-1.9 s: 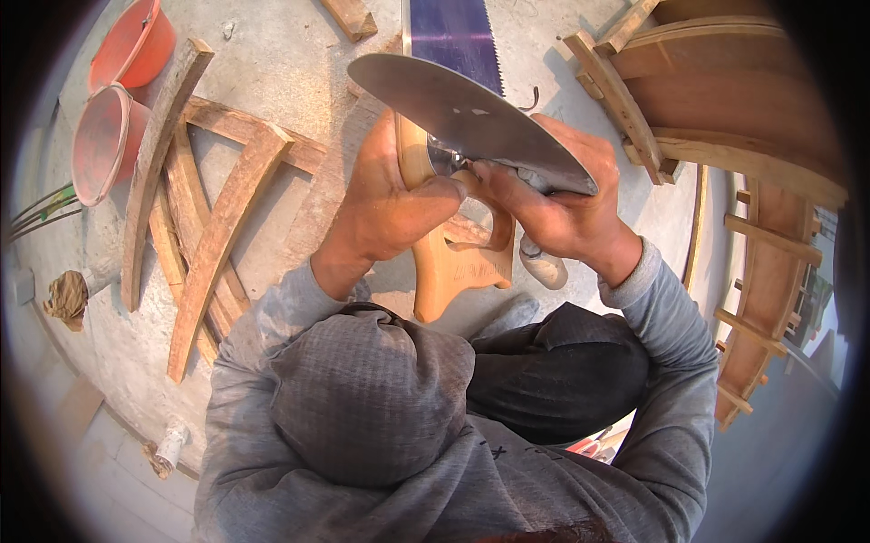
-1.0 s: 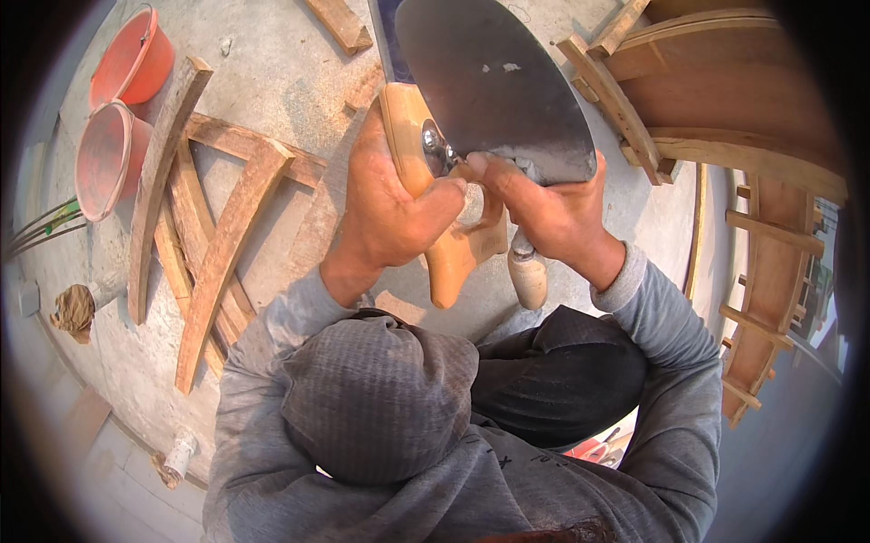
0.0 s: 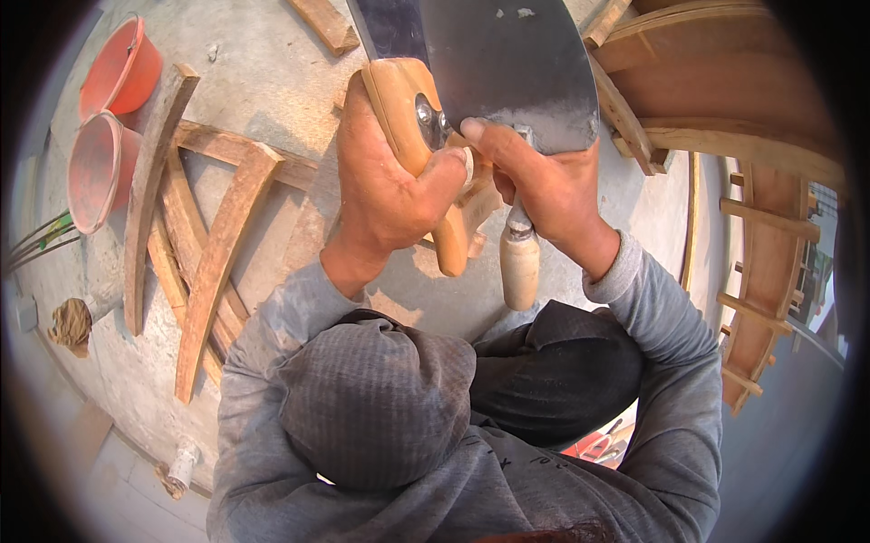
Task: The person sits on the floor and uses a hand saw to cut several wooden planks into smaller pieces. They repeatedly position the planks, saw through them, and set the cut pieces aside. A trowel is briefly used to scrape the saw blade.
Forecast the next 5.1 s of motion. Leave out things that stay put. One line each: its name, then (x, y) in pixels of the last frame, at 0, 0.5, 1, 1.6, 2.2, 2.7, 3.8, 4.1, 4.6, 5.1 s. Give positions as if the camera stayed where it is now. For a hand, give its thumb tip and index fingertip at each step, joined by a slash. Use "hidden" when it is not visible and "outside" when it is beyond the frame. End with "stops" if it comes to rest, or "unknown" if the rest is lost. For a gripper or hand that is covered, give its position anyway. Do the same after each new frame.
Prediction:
hand saw with blue blade and wooden handle: (394, 34) (407, 33) (423, 50) (432, 13) (480, 31) (487, 38) (468, 38) (455, 4) (438, 15) (186, 90)
metal trowel with wooden handle: (514, 81) (524, 84) (533, 86) (523, 114) (450, 250) (451, 262) (478, 115) (488, 90) (449, 131) (474, 114)
left hand: (450, 152)/(422, 90) (456, 143)/(427, 80) (455, 131)/(432, 75) (425, 129)/(431, 72) (480, 167)/(465, 105) (486, 177)/(467, 119) (454, 161)/(463, 123) (450, 152)/(458, 107) (431, 136)/(431, 100) (224, 186)/(224, 159)
right hand: (474, 137)/(470, 125) (481, 122)/(480, 120) (484, 116)/(481, 122) (518, 148)/(521, 110) (494, 215)/(485, 160) (493, 210)/(482, 165) (463, 149)/(476, 140) (456, 138)/(463, 125) (450, 134)/(458, 123) (472, 127)/(474, 117)

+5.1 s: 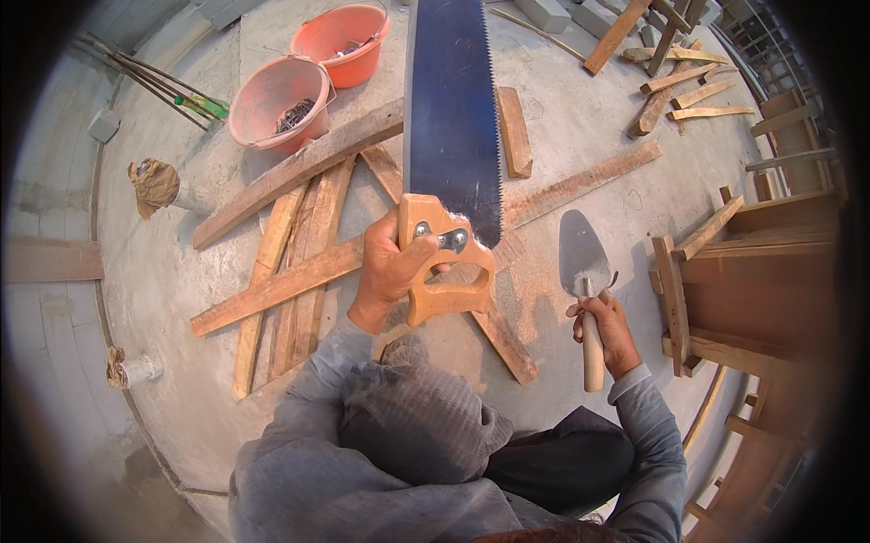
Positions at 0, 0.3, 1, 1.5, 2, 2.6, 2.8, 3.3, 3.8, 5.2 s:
hand saw with blue blade and wooden handle: (453, 143) (314, 140) (246, 164) (401, 147) (614, 271) (597, 421) (595, 424) (628, 438) stops
metal trowel with wooden handle: (586, 278) (516, 181) (344, 47) stops
long wooden plank: (401, 326) (401, 326) (401, 326) (401, 326) (401, 326) (401, 326) (421, 286) (516, 243) (819, 294) (659, 333)
left hand: (435, 230)/(438, 209) (301, 222)/(311, 207) (256, 241)/(261, 223) (389, 228)/(399, 215) (579, 319)/(585, 304) (394, 318)/(385, 278) (385, 329)/(378, 287) (479, 298)/(487, 244) unknown
right hand: (586, 289)/(586, 281) (520, 267)/(519, 226) (396, 12)/(390, 25) (484, 294)/(489, 245) (564, 385)/(580, 375) (544, 489)/(548, 481) (537, 490)/(540, 482) (642, 415)/(650, 402) (657, 411)/(739, 361) (680, 340)/(649, 336)

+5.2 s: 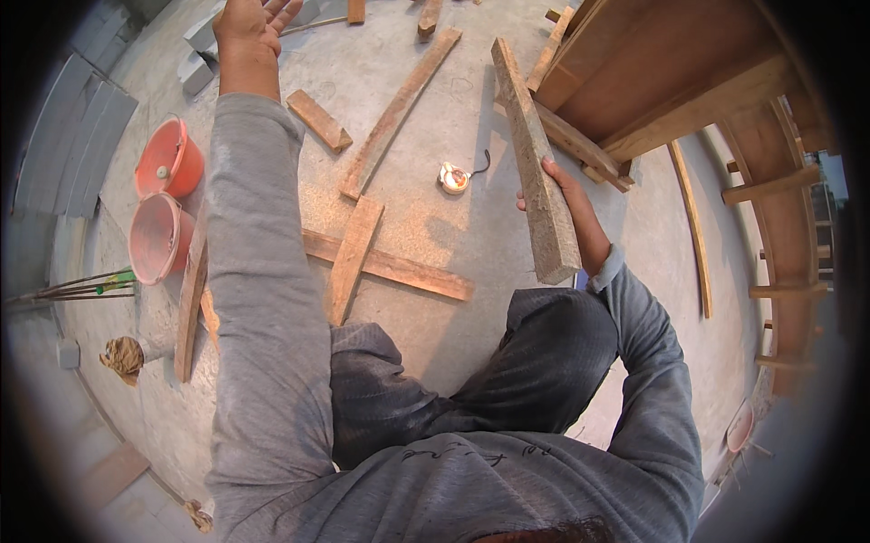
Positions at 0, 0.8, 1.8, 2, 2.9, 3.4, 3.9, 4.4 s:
hand saw with blue blade and wooden handle: (580, 280) (580, 280) (578, 302) (576, 294) (615, 368) hidden hidden hidden
long wooden plank: (536, 170) (527, 191) (510, 193) stops
left hand: outside (414, 56)/(406, 55) (425, 114)/(418, 106) (429, 107)/(423, 98) (415, 101)/(407, 94) (405, 89)/(394, 82) (206, 167)/(197, 164) (173, 247)/(171, 250)
right hand: (550, 160)/(528, 180) (528, 234)/(550, 202) (559, 362)/(566, 360) (554, 358)/(559, 359) (583, 319)/(587, 309) (583, 279)/(578, 257) (540, 259)/(537, 247) (503, 225)/(506, 222)

